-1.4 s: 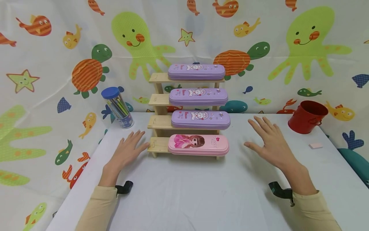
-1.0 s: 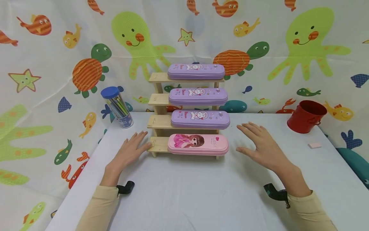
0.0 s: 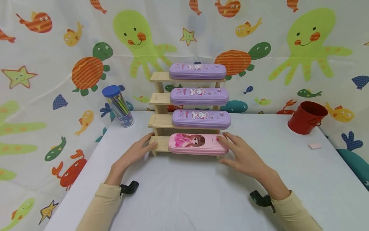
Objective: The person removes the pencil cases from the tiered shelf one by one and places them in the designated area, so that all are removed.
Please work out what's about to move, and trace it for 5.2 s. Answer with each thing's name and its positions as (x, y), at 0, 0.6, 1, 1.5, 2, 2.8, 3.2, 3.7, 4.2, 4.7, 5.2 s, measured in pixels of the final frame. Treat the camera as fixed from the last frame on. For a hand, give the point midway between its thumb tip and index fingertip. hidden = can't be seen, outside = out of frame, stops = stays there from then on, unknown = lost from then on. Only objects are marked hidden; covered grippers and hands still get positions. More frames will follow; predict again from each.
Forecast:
pink pencil case with girl picture: (199, 144) (198, 144) (198, 144) (196, 145) (191, 139) (217, 109) (241, 96) (256, 97) (242, 115) (238, 122) (234, 124)
right hand: (216, 150) (212, 148) (212, 148) (209, 149) (205, 144) (233, 122) (252, 111) (264, 110) (249, 124) (242, 134) (234, 137)

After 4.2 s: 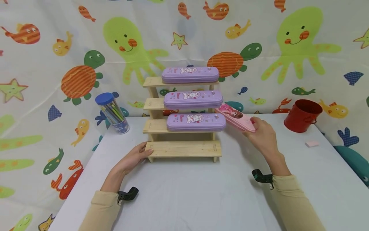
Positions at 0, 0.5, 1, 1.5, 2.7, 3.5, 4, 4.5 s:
pink pencil case with girl picture: (235, 117) (231, 124) (227, 126) stops
right hand: (245, 125) (239, 135) (231, 138) (225, 140) (222, 127) (213, 124) (213, 127) (211, 127)

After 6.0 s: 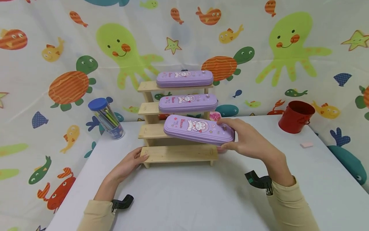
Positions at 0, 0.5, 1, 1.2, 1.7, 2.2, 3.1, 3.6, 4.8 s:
purple pencil case with bunny picture: (199, 130) (209, 118) (228, 110) (237, 108) (245, 107) (245, 116) (236, 130) (234, 131) (229, 140)
right hand: (216, 135) (227, 126) (242, 120) (249, 119) (256, 117) (252, 125) (239, 140) (235, 141) (225, 125)

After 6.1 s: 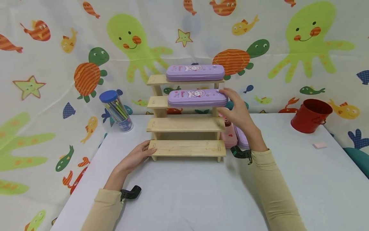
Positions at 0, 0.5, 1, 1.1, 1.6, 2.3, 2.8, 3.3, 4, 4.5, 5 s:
purple pencil case with bunny picture: (198, 98) (195, 100) (197, 103) (198, 103) (200, 106) (205, 103) (224, 94) (247, 90) (265, 103) (269, 115) (264, 123)
right hand: (216, 99) (213, 103) (214, 109) (214, 110) (214, 114) (220, 113) (241, 109) (262, 107) (277, 114) (278, 123) (270, 134)

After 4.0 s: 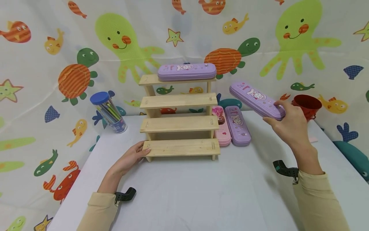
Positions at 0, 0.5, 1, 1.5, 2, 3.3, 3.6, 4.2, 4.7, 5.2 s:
purple pencil case with bunny picture: (257, 101) (260, 112) (256, 120) (254, 122) stops
right hand: (268, 111) (270, 120) (263, 131) (258, 133) (256, 135) (243, 124) (232, 113) (218, 94) (209, 80) (200, 72)

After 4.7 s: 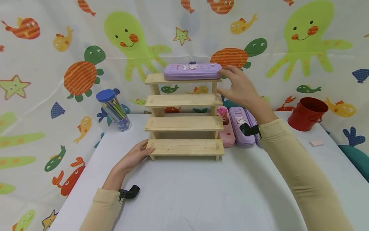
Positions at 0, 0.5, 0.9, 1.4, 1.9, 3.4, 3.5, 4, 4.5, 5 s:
purple pencil case with bunny picture: (193, 71) (193, 71) (192, 71) (191, 72) (191, 73) (205, 79) (208, 80) (219, 83) (235, 88) (253, 91)
right hand: (216, 80) (206, 72) (206, 72) (206, 75) (206, 76) (217, 87) (220, 87) (231, 93) (246, 98) (264, 104)

